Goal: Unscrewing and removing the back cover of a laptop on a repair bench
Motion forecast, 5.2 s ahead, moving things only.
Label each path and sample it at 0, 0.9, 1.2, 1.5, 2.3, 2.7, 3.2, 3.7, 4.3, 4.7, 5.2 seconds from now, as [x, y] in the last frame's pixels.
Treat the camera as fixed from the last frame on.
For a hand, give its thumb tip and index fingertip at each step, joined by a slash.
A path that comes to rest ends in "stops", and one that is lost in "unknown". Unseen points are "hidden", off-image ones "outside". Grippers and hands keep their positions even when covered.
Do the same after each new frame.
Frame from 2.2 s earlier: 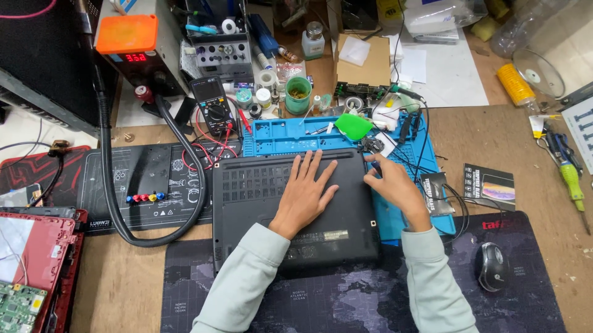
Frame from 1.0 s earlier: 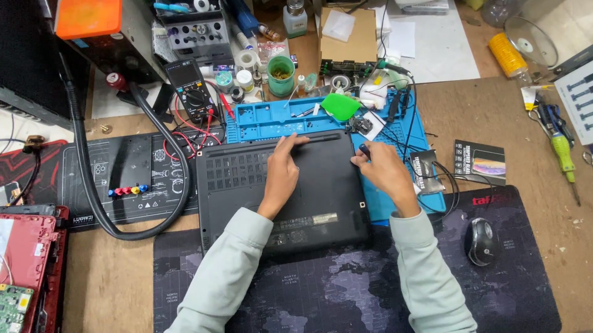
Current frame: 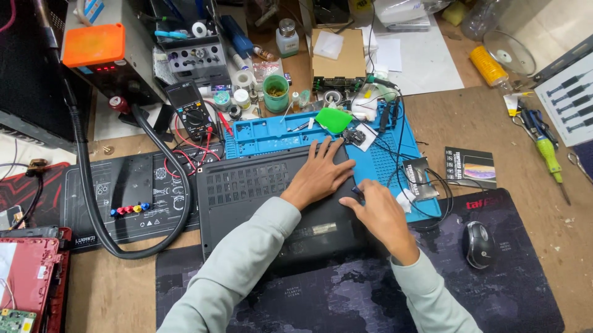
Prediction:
dark blue precision screwdriver: [359, 193] [359, 200] [360, 198] [362, 198] [381, 173] [371, 168] [335, 162] [309, 165] [299, 165] [293, 162] [293, 167]
left hand: [352, 172]/[354, 163] [353, 168]/[349, 157] [353, 167]/[353, 156] [355, 168]/[349, 158] [365, 193]/[359, 185] [335, 196]/[346, 178] [286, 170]/[294, 169] [288, 189]/[293, 173] stops
right hand: [343, 201]/[360, 192] [343, 200]/[360, 198] [344, 201]/[358, 197] [345, 200]/[360, 197] [371, 174]/[367, 154] [370, 168]/[384, 137] [337, 158]/[362, 142] [311, 161]/[326, 142] [297, 160]/[312, 145] [293, 159]/[297, 140] [297, 166]/[300, 146]

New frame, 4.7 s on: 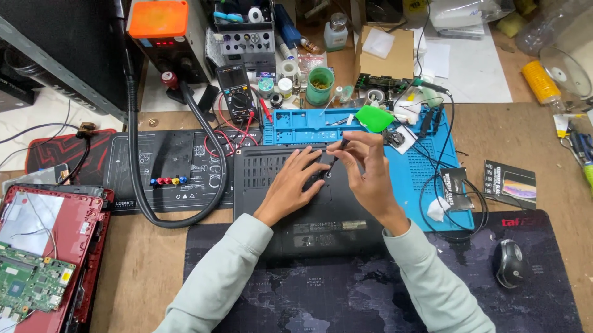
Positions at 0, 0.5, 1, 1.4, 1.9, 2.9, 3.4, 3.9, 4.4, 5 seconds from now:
black laptop: [314, 202] [314, 202] [314, 202] [314, 202] [314, 202] [312, 200] [310, 201] [309, 192] [306, 188] [328, 202]
dark blue precision screwdriver: [338, 154] [339, 158] [361, 160] [348, 155] [336, 187] [354, 260] [364, 263] [365, 264] [375, 230] [357, 128]
left hand: [324, 180]/[329, 168] [325, 181]/[330, 168] [338, 222]/[339, 191] [338, 247]/[342, 215] [319, 233]/[327, 206] [319, 152]/[306, 147] [330, 144]/[299, 148] [315, 138]/[287, 143] [275, 132]/[250, 147] [277, 220]/[289, 227]
right hand: [338, 151]/[346, 132] [342, 158]/[350, 137] [365, 158]/[390, 129] [348, 162]/[349, 139] [333, 190]/[328, 179] [340, 264]/[332, 262] [351, 265]/[335, 261] [346, 268]/[335, 259] [353, 219]/[353, 222] [338, 143]/[367, 142]

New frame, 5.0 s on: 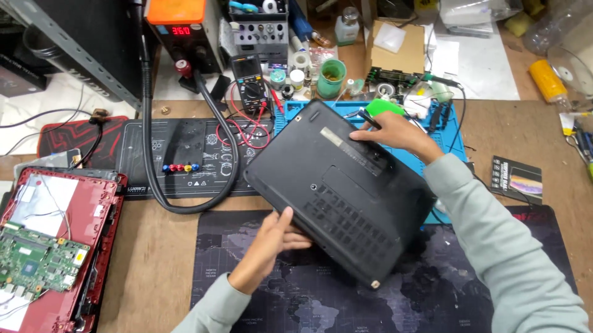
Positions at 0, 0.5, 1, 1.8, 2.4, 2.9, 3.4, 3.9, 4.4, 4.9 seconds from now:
black laptop: [340, 192] [321, 180] stops
dark blue precision screwdriver: [371, 120] [338, 107] [337, 122] [355, 133] [339, 138] [330, 162] stops
left hand: [290, 208]/[300, 216] [289, 212]/[311, 226] [287, 212]/[304, 231] [302, 165]/[309, 168] [305, 164]/[307, 160] [317, 177]/[305, 164] [316, 176]/[306, 157] stops
right hand: [351, 135]/[380, 134] [319, 127]/[335, 128] [323, 132]/[339, 130] [345, 115]/[338, 109] [340, 145]/[336, 142] [315, 165]/[313, 155] [312, 166]/[312, 158] stops

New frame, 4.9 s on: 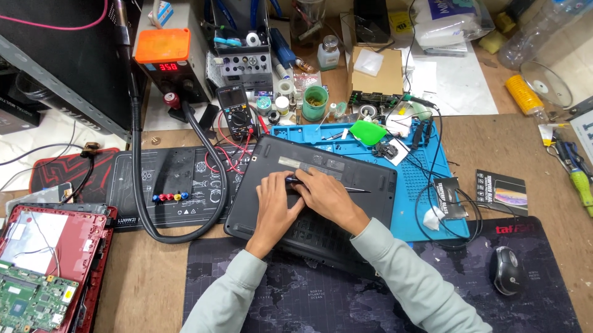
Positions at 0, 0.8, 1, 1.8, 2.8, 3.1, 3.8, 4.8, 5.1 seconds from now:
dark blue precision screwdriver: [315, 184] [313, 184] [313, 184] [314, 184] [333, 204] [332, 200] [332, 195] [341, 209] [337, 203]
left hand: [303, 198]/[293, 179] [303, 197]/[293, 177] [303, 197]/[293, 176] [301, 196]/[287, 186] [290, 198]/[292, 202] [291, 200]/[293, 202] [290, 201]/[298, 199] [308, 206]/[310, 187] [311, 204]/[311, 186]
right hand: [297, 187]/[299, 183] [297, 187]/[297, 181] [297, 185]/[296, 180] [298, 183]/[301, 185] [311, 212]/[314, 190] [313, 214]/[318, 190] [311, 214]/[319, 186] [328, 220]/[329, 193] [327, 214]/[329, 187]

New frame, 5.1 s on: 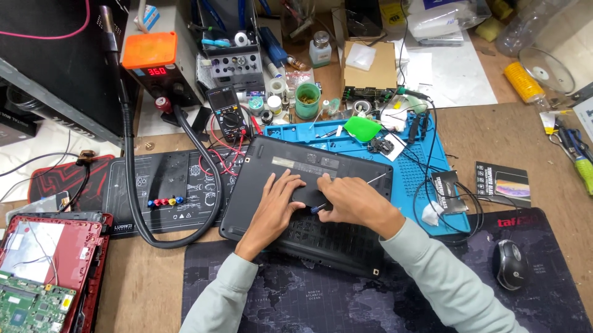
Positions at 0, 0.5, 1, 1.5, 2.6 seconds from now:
black laptop: [307, 204] [307, 204] [306, 205] [321, 202] [321, 200]
dark blue precision screwdriver: [334, 201] [333, 200] [340, 210] [420, 206] [471, 167]
small black memory cover panel: [312, 195] [312, 194] [312, 202] [395, 180] [450, 166]
long black drive bay cover: hidden hidden [372, 179] [457, 148] [496, 139]
left hand: [306, 204]/[305, 185] [304, 202]/[304, 185] [298, 194]/[302, 182] [367, 185]/[383, 182] [403, 194]/[408, 191]
right hand: [324, 213]/[325, 185] [321, 214]/[325, 189] [324, 224]/[322, 191] [407, 197]/[399, 163] [457, 175]/[458, 156]

